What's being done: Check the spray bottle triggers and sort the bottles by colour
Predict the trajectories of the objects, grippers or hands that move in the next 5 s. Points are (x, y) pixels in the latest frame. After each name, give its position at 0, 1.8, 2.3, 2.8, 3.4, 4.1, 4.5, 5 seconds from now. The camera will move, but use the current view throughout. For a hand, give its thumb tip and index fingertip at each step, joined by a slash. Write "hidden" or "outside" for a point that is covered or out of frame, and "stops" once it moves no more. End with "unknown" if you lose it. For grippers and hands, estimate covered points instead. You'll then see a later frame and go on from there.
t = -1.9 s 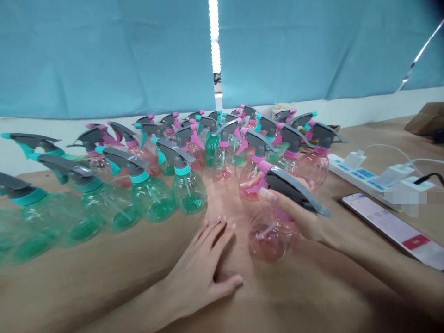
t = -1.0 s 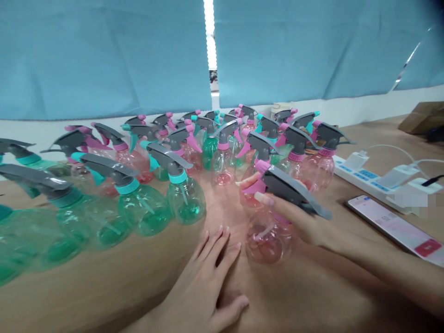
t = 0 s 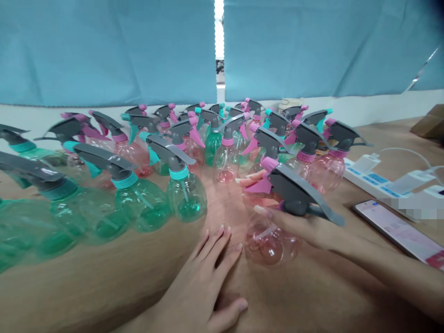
right hand: (252, 209)/(242, 183) (280, 214)/(295, 217) (275, 209)/(283, 219) (271, 215)/(272, 215) (269, 215)/(250, 199) (273, 216)/(262, 206) (278, 216)/(290, 222) (276, 216)/(284, 216)

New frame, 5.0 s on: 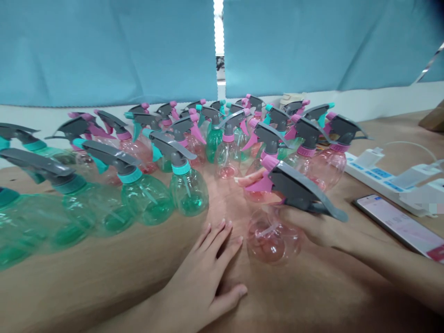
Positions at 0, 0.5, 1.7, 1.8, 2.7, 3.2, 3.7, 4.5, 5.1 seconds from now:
pink spray bottle with grey head: (280, 217) (277, 222) (277, 223) (277, 223) (280, 224) (282, 224) (282, 223) (282, 223) (285, 227)
right hand: (274, 208)/(282, 207) (264, 217)/(247, 200) (264, 218)/(254, 215) (263, 218)/(254, 214) unknown

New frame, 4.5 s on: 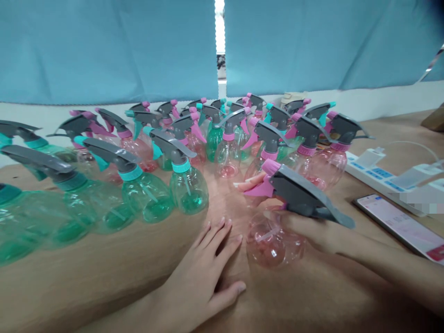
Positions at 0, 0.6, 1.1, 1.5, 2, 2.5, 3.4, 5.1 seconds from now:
pink spray bottle with grey head: (281, 221) (283, 222) (281, 222) (279, 224) (281, 223) (234, 187) (225, 170) (225, 170)
pink spray bottle with grey head: (264, 158) (264, 158) (264, 158) (264, 158) (264, 158) (264, 158) (264, 158) (366, 281)
left hand: (242, 286)/(242, 239) (241, 278)/(243, 238) (241, 275)/(241, 238) (241, 274)/(241, 238) (236, 274)/(236, 241) (219, 276)/(221, 246) (218, 276)/(222, 246) unknown
right hand: (270, 214)/(249, 195) (279, 213)/(273, 208) (278, 212)/(290, 217) (256, 221)/(255, 201) (282, 250)/(283, 206) (231, 201)/(240, 171) (234, 193)/(240, 161) (315, 252)/(311, 212)

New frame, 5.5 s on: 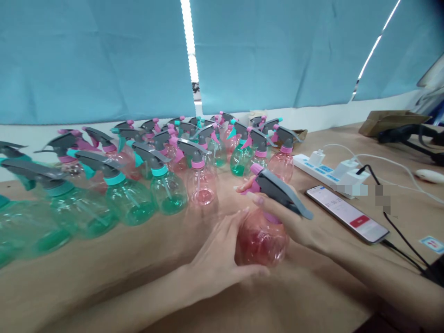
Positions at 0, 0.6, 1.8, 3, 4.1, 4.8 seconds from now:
pink spray bottle with grey head: (266, 222) (241, 198) (232, 193) (236, 203) (228, 194) (228, 193)
left hand: (270, 273)/(252, 209) (226, 260)/(229, 224) (225, 261)/(228, 230) (217, 248)/(218, 223) stops
right hand: (250, 199)/(247, 196) (231, 181)/(240, 189) (227, 183)/(231, 187) (234, 197)/(236, 203) (232, 187)/(244, 186) (230, 188)/(231, 188)

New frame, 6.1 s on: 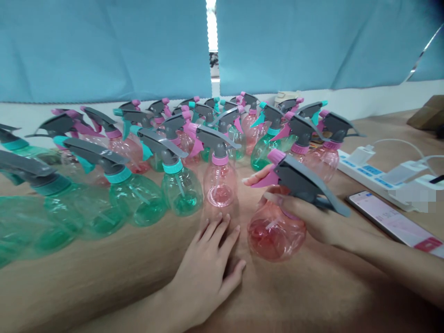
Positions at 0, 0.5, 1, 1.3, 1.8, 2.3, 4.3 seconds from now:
pink spray bottle with grey head: (281, 214) (285, 215) (286, 216) (287, 216) (287, 216) (285, 217) (287, 227)

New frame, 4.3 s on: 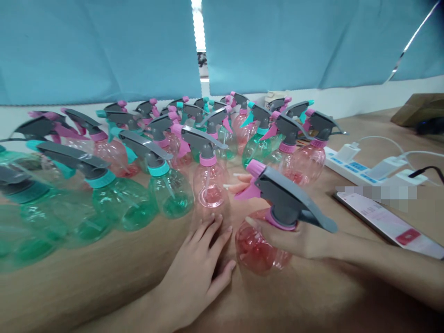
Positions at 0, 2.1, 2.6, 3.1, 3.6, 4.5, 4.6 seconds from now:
pink spray bottle with grey head: (272, 228) hidden (274, 229) (273, 232) (272, 225) (247, 165) (247, 165)
left hand: (230, 261)/(232, 230) (231, 263)/(232, 233) (231, 261)/(232, 233) (231, 260)/(232, 231) (225, 263)/(224, 235) (237, 263)/(235, 234) (240, 261)/(240, 233)

